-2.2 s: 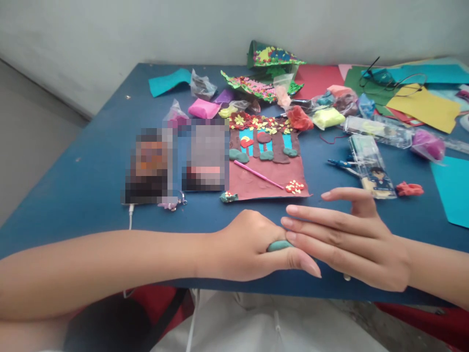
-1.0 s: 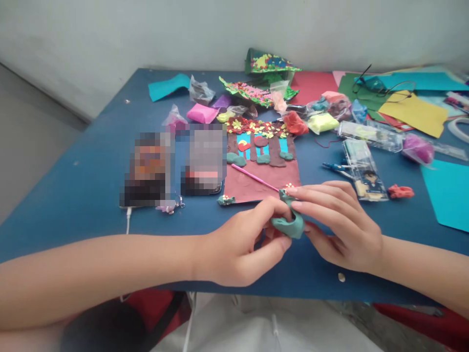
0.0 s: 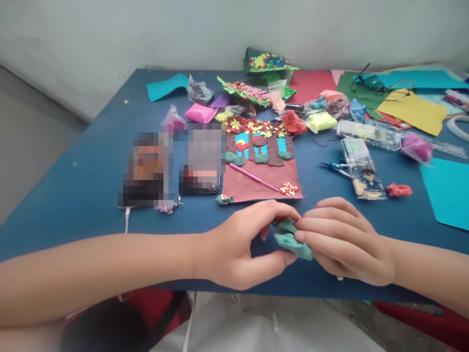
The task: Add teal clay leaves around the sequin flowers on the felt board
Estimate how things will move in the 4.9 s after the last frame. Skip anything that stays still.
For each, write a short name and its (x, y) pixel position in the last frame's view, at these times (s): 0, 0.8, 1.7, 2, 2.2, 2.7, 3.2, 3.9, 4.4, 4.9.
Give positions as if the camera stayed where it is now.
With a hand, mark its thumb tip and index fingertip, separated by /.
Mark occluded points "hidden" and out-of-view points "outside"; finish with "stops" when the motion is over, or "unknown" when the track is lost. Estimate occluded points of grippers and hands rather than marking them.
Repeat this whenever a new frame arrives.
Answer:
teal clay lump: (292, 241) (279, 234) (290, 240) (287, 231) (284, 229) (282, 242) (284, 229) (287, 232) (289, 236) (290, 239)
left hand: (292, 256)/(305, 226) (272, 227)/(284, 242) (278, 248)/(271, 253) (283, 238)/(280, 246) (294, 248)/(294, 242) (296, 254)/(291, 260) (281, 240)/(277, 249) (282, 239)/(283, 248) (283, 243)/(275, 261) (297, 268)/(262, 259)
right hand: (311, 246)/(294, 240) (289, 244)/(276, 231) (300, 243)/(293, 246) (307, 254)/(301, 256) (297, 245)/(286, 249) (287, 263)/(278, 225) (296, 232)/(286, 226) (313, 213)/(299, 211) (312, 258)/(292, 226) (297, 250)/(290, 230)

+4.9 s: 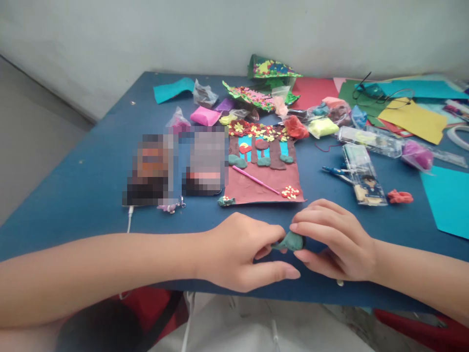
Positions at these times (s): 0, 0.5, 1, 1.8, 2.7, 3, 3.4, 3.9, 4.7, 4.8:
teal clay lump: (291, 242) (280, 242) (288, 246) (290, 225) (285, 267) (282, 263) (276, 265) (270, 257) hidden hidden
left hand: (298, 271)/(263, 260) (311, 269)/(275, 254) (295, 254)/(274, 256) (286, 221)/(277, 238) (298, 300)/(300, 260) (283, 274)/(281, 269) (285, 268)/(271, 276) (289, 256)/(268, 265) (282, 246)/(275, 245) (281, 246)/(276, 245)
right hand: (298, 253)/(291, 232) (299, 257)/(278, 238) (294, 255)/(285, 240) (300, 228)/(297, 228) (298, 257)/(300, 278) (302, 255)/(299, 270) (313, 263)/(297, 262) (310, 241)/(297, 236) (312, 240)/(289, 231) (313, 231)/(292, 225)

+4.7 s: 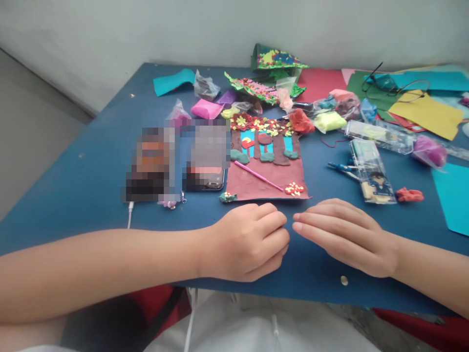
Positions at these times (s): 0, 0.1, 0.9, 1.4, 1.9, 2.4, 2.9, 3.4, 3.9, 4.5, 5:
small teal clay leaf: hidden hidden hidden hidden hidden (325, 218) (321, 213) (317, 207) (308, 208) (299, 209) hidden
left hand: (287, 245)/(279, 243) (286, 245)/(280, 243) (284, 247)/(283, 242) (284, 245)/(285, 241) (283, 253)/(294, 225) (286, 237)/(294, 222) (284, 236)/(294, 221) (282, 237)/(294, 224) (281, 238)/(294, 223) (283, 238)/(292, 226) (282, 242)/(290, 223)
right hand: (319, 239)/(295, 230) (321, 230)/(298, 224) (319, 231)/(297, 221) (317, 242)/(304, 234) (324, 237)/(308, 228) (322, 214)/(326, 228) (316, 205)/(301, 202) (319, 209)/(309, 210) (314, 204)/(304, 203) (317, 207)/(301, 206) (311, 201)/(304, 184)

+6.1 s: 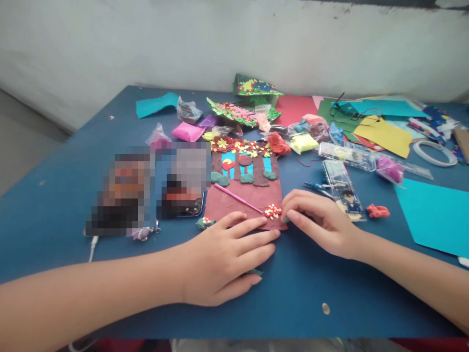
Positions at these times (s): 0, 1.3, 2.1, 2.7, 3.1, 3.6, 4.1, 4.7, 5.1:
right hand: (287, 213)/(284, 225) (290, 227)/(282, 232) (288, 229)/(279, 235) (286, 227)/(278, 232) (287, 231)/(278, 234) (283, 231)/(279, 232) (286, 234)/(277, 221) (286, 225)/(280, 220) (287, 224)/(282, 222)

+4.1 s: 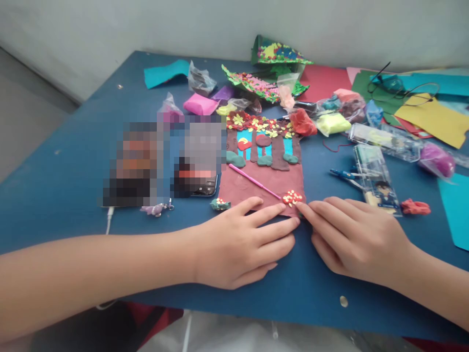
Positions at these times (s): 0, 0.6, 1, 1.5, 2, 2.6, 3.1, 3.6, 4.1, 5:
left hand: (277, 263)/(288, 244) (274, 262)/(289, 243) (275, 261)/(289, 243) (277, 260)/(292, 244) (278, 261)/(292, 243) (278, 260)/(292, 243) (280, 261)/(292, 243) (279, 261)/(292, 243) (281, 264)/(290, 251) (299, 277)/(299, 285)
right hand: (311, 223)/(301, 208) (312, 214)/(305, 208) (313, 213)/(307, 210) (321, 210)/(309, 205) (321, 223)/(304, 213) (317, 226)/(300, 214) (333, 269)/(316, 249) (322, 239)/(312, 223) (313, 234)/(308, 217) (335, 306)/(314, 285)

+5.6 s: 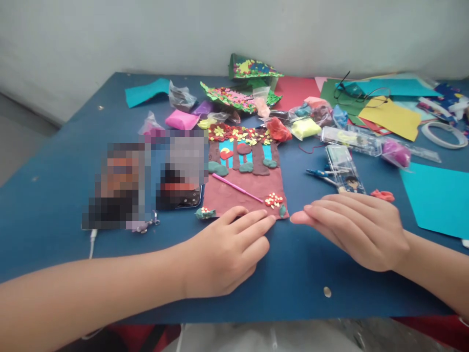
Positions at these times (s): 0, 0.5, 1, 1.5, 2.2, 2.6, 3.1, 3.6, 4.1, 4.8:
tiny teal clay leaf: hidden hidden hidden (299, 215) (293, 215) (287, 223) (281, 225) (283, 224) (285, 223) (285, 211)
left hand: (259, 253)/(262, 250) (285, 260)/(277, 240) (279, 255)/(280, 238) (277, 253)/(279, 237) (276, 251)/(279, 240) (282, 226)/(277, 221) (275, 222)/(276, 228) (277, 223)/(278, 228) (279, 224)/(279, 230) (264, 232)/(274, 232)
right hand: (303, 219)/(307, 220) (312, 218)/(304, 223) (303, 202)/(297, 209) (297, 212)/(304, 226) (304, 223)/(293, 223) (307, 243)/(291, 237) (294, 239)/(290, 240) (294, 221)/(286, 218) (286, 220)/(289, 228) (284, 209)/(291, 217)

